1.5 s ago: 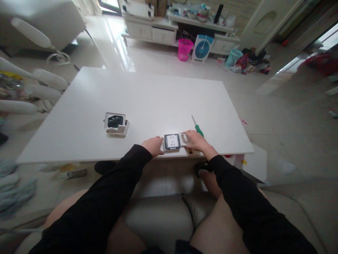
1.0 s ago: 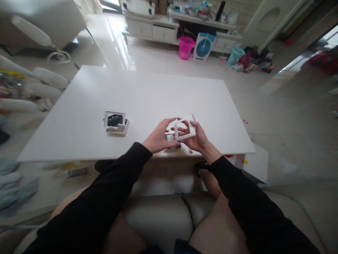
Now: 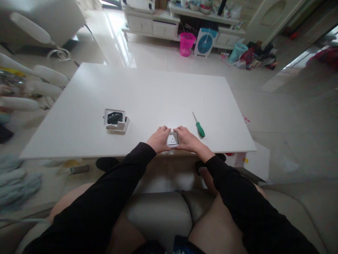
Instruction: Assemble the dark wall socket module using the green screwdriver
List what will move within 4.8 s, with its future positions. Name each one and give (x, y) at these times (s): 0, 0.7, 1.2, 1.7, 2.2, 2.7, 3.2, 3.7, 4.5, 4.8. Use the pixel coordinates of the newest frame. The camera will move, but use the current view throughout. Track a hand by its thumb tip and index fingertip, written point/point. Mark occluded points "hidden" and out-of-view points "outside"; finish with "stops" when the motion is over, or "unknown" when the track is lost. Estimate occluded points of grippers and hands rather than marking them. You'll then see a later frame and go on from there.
white wall socket with box: (173, 140) (172, 139) (173, 139) (172, 141) (172, 137) (172, 128) stops
white socket faceplate frame: (173, 138) (172, 138) (173, 137) (172, 140) (172, 136) (172, 128) stops
left hand: (170, 148)/(172, 133) (169, 147)/(170, 137) (170, 149)/(170, 135) (172, 143)/(165, 139) (168, 131)/(165, 129) (170, 119)/(168, 119) unknown
right hand: (176, 147)/(172, 132) (175, 148)/(172, 133) (174, 146)/(174, 132) (175, 136)/(178, 137) (175, 130)/(177, 130) (178, 120)/(181, 119) (182, 118)/(182, 119) stops

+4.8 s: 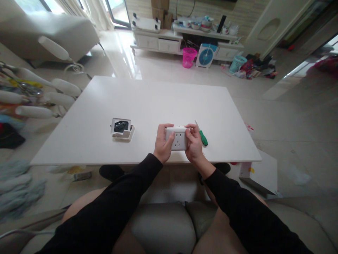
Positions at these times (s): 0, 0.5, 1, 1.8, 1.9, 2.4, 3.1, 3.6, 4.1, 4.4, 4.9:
white wall socket with box: (178, 139) (174, 135) (176, 131) (216, 124) (227, 122) (220, 119) stops
white socket faceplate frame: (178, 138) (174, 135) (178, 131) (217, 124) (228, 121) (221, 117) stops
dark socket module: (121, 126) (121, 126) (121, 126) (121, 126) (121, 126) (121, 126) (121, 126) (122, 127) (148, 131) (164, 134) (164, 134)
white square switch frame: (121, 125) (121, 125) (121, 125) (121, 125) (121, 125) (121, 125) (121, 125) (120, 125) (145, 130) (162, 133) (164, 132)
cream plastic mounting box: (124, 135) (124, 135) (124, 135) (124, 135) (124, 135) (124, 135) (124, 135) (126, 134) (151, 139) (166, 142) (166, 142)
left hand: (173, 131)/(172, 128) (169, 127)/(167, 126) (173, 132)/(168, 128) (176, 135)/(177, 129) (176, 134)/(177, 128) (174, 134)/(175, 129) (167, 130)/(165, 120) (164, 129)/(161, 119) (158, 126)/(156, 118) (155, 126)/(155, 120) (159, 135)/(161, 133)
right hand: (186, 128)/(187, 129) (179, 131)/(185, 124) (168, 140)/(179, 125) (211, 124)/(223, 122) (221, 122)/(234, 122) (217, 120)/(229, 115) unknown

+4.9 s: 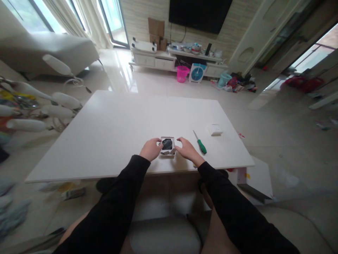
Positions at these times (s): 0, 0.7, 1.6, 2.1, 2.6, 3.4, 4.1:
left hand: (162, 145)/(163, 143) (164, 144)/(164, 141) (162, 140)/(168, 135) (162, 137)/(166, 135) (176, 143)/(167, 132) (161, 131)/(168, 126) (166, 130)/(169, 127)
right hand: (175, 146)/(175, 141) (173, 145)/(172, 141) (173, 146)/(171, 142) (178, 138)/(180, 136) (175, 138)/(177, 135) (175, 136)/(176, 137) (172, 138)/(173, 144)

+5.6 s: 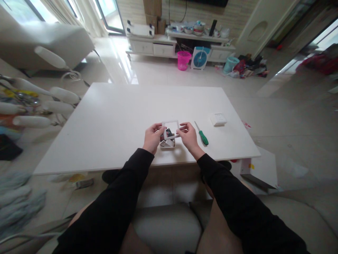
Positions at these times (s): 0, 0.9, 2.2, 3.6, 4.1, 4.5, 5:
white square switch frame: (171, 130) (188, 143) (185, 144) stops
white switch rocker cover: hidden (171, 142) (184, 138) (176, 133) (175, 137) (188, 130) (188, 133)
white switch rocker cover: hidden hidden (170, 141) (172, 136) (172, 135) (187, 132) (188, 136)
left hand: (167, 126)/(164, 126) (165, 146)/(169, 142) (168, 141)/(171, 142) (171, 136)/(168, 130) (171, 138)/(167, 131) (164, 135)/(162, 132) (166, 138)/(166, 140)
right hand: (177, 130)/(180, 126) (196, 141)/(193, 141) (183, 139)/(182, 138) (177, 132)/(177, 133) (172, 140)/(173, 135) (187, 131)/(189, 129) (190, 135)/(191, 133)

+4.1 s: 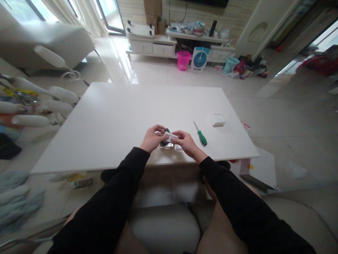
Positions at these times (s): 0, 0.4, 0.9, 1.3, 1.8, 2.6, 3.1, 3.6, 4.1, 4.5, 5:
dark socket module: (165, 138) (165, 138) (166, 137) (167, 137) (172, 130) (155, 135) (146, 144) (138, 143) stops
cream plastic mounting box: (167, 144) (167, 144) (167, 144) (167, 144) (167, 144) (167, 144) (167, 144) (167, 144) (168, 148) (167, 146) (168, 134)
white switch rocker cover: (173, 137) (187, 130) (187, 133) (177, 132) stops
white switch rocker cover: (170, 135) (186, 132) (187, 136) (185, 134) (182, 134) (176, 135) (177, 135) (183, 136) (187, 130) stops
left hand: (169, 137)/(166, 131) (162, 134)/(161, 132) (164, 138)/(164, 140) (168, 140)/(168, 139) (170, 141)/(174, 139) (156, 143)/(153, 131) (143, 152)/(142, 139) (151, 148)/(152, 134) (161, 153)/(162, 152) (161, 149)/(163, 145) (155, 132)/(159, 133)
right hand: (170, 139)/(171, 135) (186, 131)/(188, 129) (189, 135)/(190, 133) (188, 135)/(187, 132) (178, 127)/(179, 129) (175, 133)/(176, 132) (176, 136)/(176, 136) (183, 138)/(181, 137) (179, 147)/(178, 145) (174, 147)/(176, 147) (174, 137)/(178, 131)

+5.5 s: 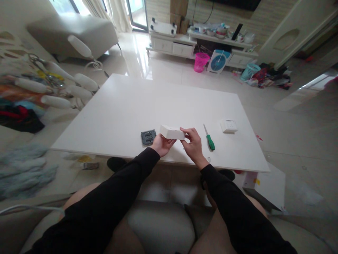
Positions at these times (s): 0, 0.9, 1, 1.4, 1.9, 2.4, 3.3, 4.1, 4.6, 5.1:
cream plastic mounting box: (172, 133) (181, 133) (180, 135) (177, 138) (171, 144) (173, 146) (178, 147) (183, 149) (182, 151) (178, 149)
left hand: (168, 133)/(172, 130) (160, 144)/(164, 145) (160, 143)/(163, 146) (160, 143)/(164, 144) (162, 148)/(167, 136) (167, 152)/(172, 141) (172, 152)/(172, 150) (176, 159)/(178, 152) (177, 160)/(180, 151) (172, 156)/(176, 146)
right hand: (180, 137)/(179, 131) (184, 135)/(189, 133) (183, 136)/(188, 134) (179, 140)/(185, 137) (176, 147)/(179, 144) (180, 148)/(181, 147) (191, 151)/(188, 150) (193, 147)/(191, 142) (188, 155)/(182, 144) (181, 158)/(182, 146)

